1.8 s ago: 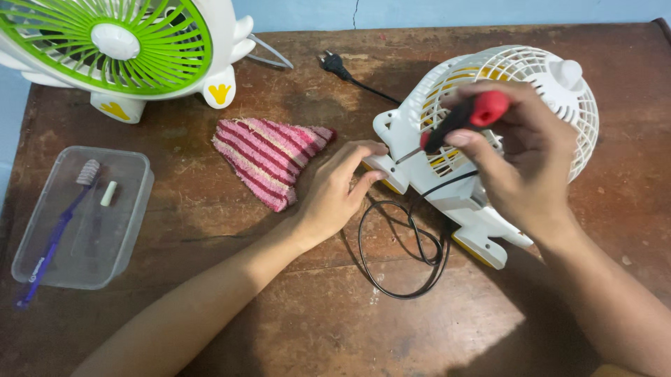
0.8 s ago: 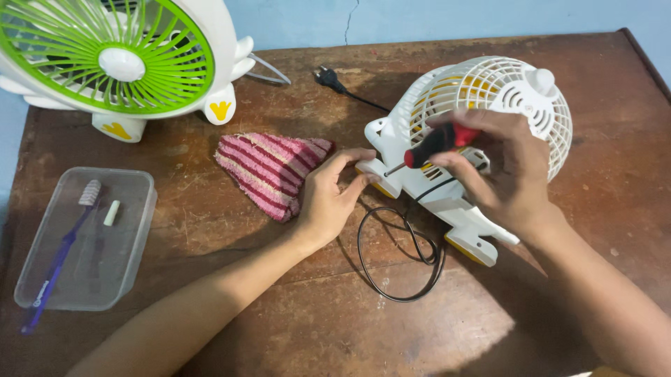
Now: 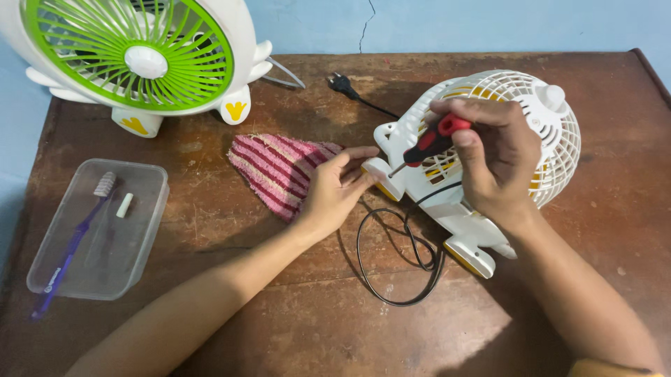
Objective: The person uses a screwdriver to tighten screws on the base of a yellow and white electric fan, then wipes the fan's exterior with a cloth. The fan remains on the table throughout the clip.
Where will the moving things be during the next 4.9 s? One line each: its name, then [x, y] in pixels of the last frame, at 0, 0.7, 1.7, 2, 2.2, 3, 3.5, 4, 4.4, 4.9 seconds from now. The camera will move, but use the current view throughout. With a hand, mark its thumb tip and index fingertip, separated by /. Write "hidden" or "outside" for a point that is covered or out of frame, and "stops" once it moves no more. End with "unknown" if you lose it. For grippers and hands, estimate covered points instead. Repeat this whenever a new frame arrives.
yellow and white electric fan: [479, 160] [477, 153] [475, 158] [476, 157] [476, 158] [475, 155] [476, 155] [468, 157] [473, 156] [464, 152]
red and black screwdriver: [426, 147] [424, 158] [411, 156] [406, 156] [408, 158] [418, 160] [412, 167] [424, 148] [410, 151] [407, 157]
left hand: [377, 174]/[377, 156] [374, 174]/[376, 164] [380, 195]/[389, 171] [380, 196]/[387, 168] [379, 195]/[388, 167] [380, 184]/[381, 161] [381, 186]/[381, 164] [374, 171]/[372, 145] [378, 166]/[377, 159] [376, 164]/[377, 156]
right hand: [456, 132]/[457, 111] [420, 161]/[453, 128] [434, 143]/[444, 141] [443, 143]/[419, 135] [437, 148]/[425, 131] [426, 175]/[414, 138] [407, 161]/[408, 126] [425, 130]/[424, 93] [400, 162]/[402, 114] [408, 155]/[425, 134]

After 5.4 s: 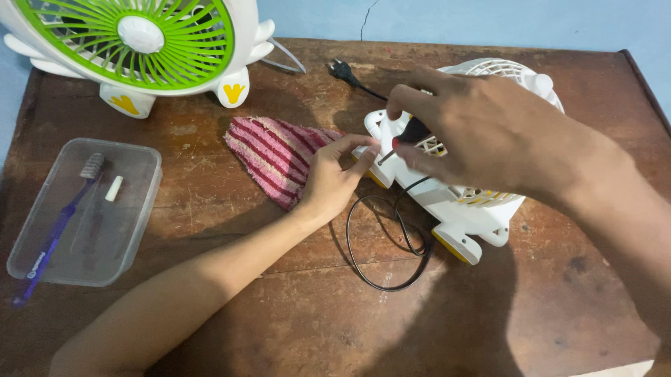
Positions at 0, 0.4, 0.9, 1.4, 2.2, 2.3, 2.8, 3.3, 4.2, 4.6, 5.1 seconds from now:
red and black screwdriver: [411, 134] [414, 131] [415, 133] [412, 135] [404, 138] [404, 138] [408, 133] [408, 135] [403, 145] [404, 137] [438, 86]
left hand: [376, 151]/[378, 145] [371, 157]/[376, 144] [389, 172]/[380, 137] stops
right hand: [404, 145]/[403, 109] [406, 142]/[408, 108] [408, 143]/[410, 103] [414, 130]/[425, 86] [410, 129]/[428, 92] [394, 128]/[410, 80] [406, 147]/[415, 93] [401, 147]/[406, 91] [386, 116]/[402, 75] [396, 130]/[409, 85] [463, 52]/[478, 28]

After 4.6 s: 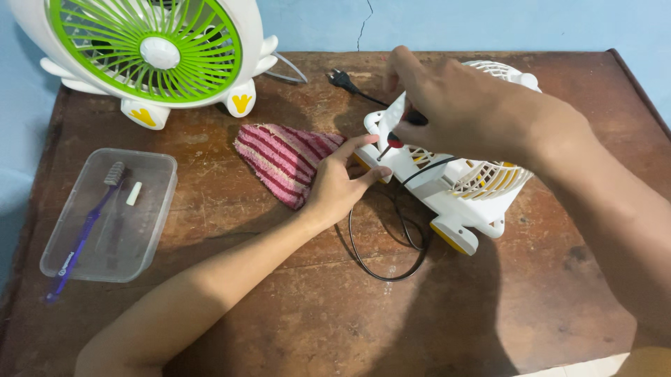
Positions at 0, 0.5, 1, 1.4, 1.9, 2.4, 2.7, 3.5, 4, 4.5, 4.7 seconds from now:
yellow and white electric fan: [458, 141] [458, 144] [463, 141] [475, 139] [479, 137] [465, 147] [472, 143] [541, 108] [545, 94] [524, 93] [518, 94]
red and black screwdriver: [399, 135] [426, 87] [458, 83] [385, 159] [389, 151] [561, 67] [559, 118] [657, 119] [643, 147] [615, 144] [599, 139]
left hand: [388, 173]/[379, 140] [387, 172]/[379, 136] [385, 173]/[380, 139] [382, 179]/[381, 143] [388, 179]/[386, 145] [390, 185]/[388, 172] [418, 172]/[407, 139] [490, 134]/[457, 63] [447, 120]/[452, 74] [435, 125]/[430, 71] [446, 130]/[429, 69]
right hand: [391, 129]/[401, 89] [444, 56]/[457, 35] [452, 108]/[475, 93] [398, 177]/[403, 155] [401, 172]/[412, 160] [540, 86]/[562, 95] [551, 129]/[538, 137] [630, 105]/[618, 99] [614, 116]/[621, 126] [566, 128]/[577, 123] [547, 130]/[564, 132]

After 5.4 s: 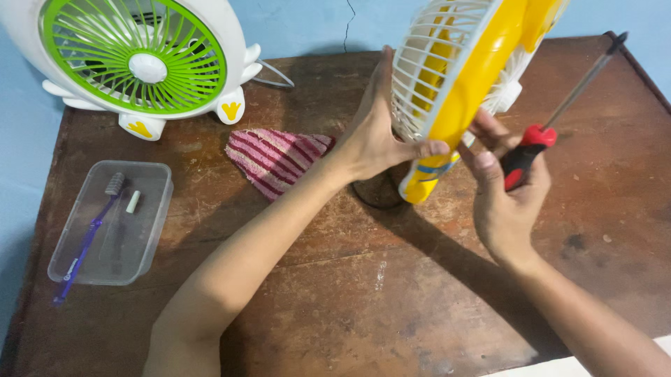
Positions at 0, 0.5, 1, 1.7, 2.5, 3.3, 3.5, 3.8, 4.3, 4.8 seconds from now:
yellow and white electric fan: [472, 82] [464, 87] [448, 85] [443, 89] [448, 88] [448, 85] stops
red and black screwdriver: [529, 149] [542, 137] [537, 132] [505, 163] stops
pink striped cloth: [276, 159] [276, 159] [276, 159] [276, 159] [252, 168] [465, 140] [609, 70] [532, 45] [547, 61] [545, 26]
left hand: [439, 157]/[392, 47] [411, 114]/[384, 28] [377, 70]/[358, 12] [378, 68]/[355, 19] [383, 72]/[362, 16] [384, 71]/[363, 20] [383, 74]/[357, 16] [376, 77]/[351, 18] [378, 80]/[355, 22] [377, 82]/[357, 24]
right hand: [484, 153]/[494, 148] [515, 147]/[506, 141] [524, 140]/[538, 131] [394, 216]/[393, 188] [282, 207]/[276, 177] [499, 152]/[485, 125] [613, 109]/outside [511, 60]/[568, 8] [546, 59]/[556, 30] [531, 62]/[555, 12]

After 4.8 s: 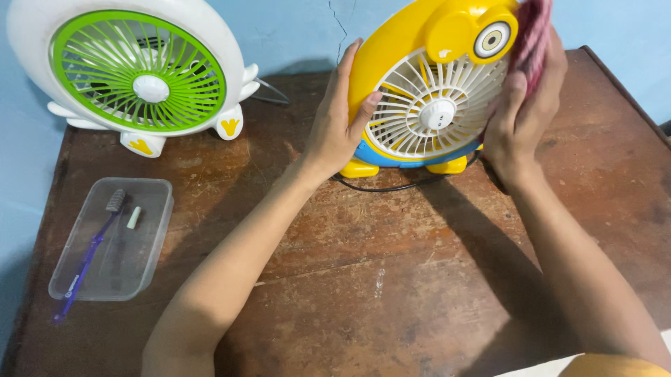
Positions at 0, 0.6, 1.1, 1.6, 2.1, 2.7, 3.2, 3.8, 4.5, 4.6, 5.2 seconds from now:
yellow and white electric fan: [438, 96] [443, 96] [449, 92] [440, 97] [437, 95] [443, 93] [445, 91] stops
pink striped cloth: [530, 47] [530, 14] [433, 47] [465, 26] [508, 36] [523, 45] [524, 53] [530, 54] [548, 55] [539, 44] [471, 37]
left hand: [376, 97]/[355, 43] [382, 100]/[359, 45] [378, 100]/[363, 54] [383, 101]/[360, 48] [383, 99]/[360, 49] [386, 101]/[365, 47] [386, 99]/[365, 46] [388, 99]/[366, 47] [393, 100]/[370, 47] stops
right hand: [518, 76]/[538, 30] [550, 6]/outside [374, 83]/[357, 41] [500, 4]/outside [514, 52]/[530, 28] [528, 42]/[535, 13] [525, 67]/[546, 21] [555, 39]/[526, 20] [554, 32]/[523, 38] [558, 13]/[519, 26] [492, 23]/outside

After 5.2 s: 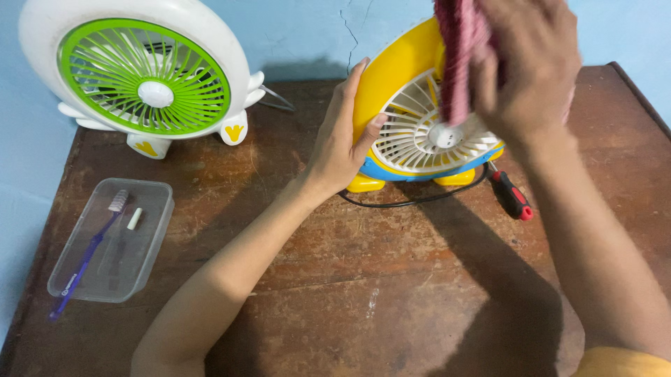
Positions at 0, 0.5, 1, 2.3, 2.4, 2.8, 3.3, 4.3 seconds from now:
pink striped cloth: [461, 58] [536, 82] [529, 84] [510, 111] [517, 82] [512, 60] [491, 48] [532, 81]
left hand: [384, 118]/[361, 66] [387, 112]/[362, 63] [519, 57]/outside [504, 62]/outside [506, 59]/outside [492, 46]/outside [500, 71]/[455, 1] [500, 62]/outside
right hand: [489, 41]/[493, 0] [544, 88]/[543, 61] [526, 100]/[566, 57] [482, 130]/[542, 83] [518, 85]/[552, 36] [466, 68]/[498, 2] [500, 47]/outside [529, 98]/[553, 55]

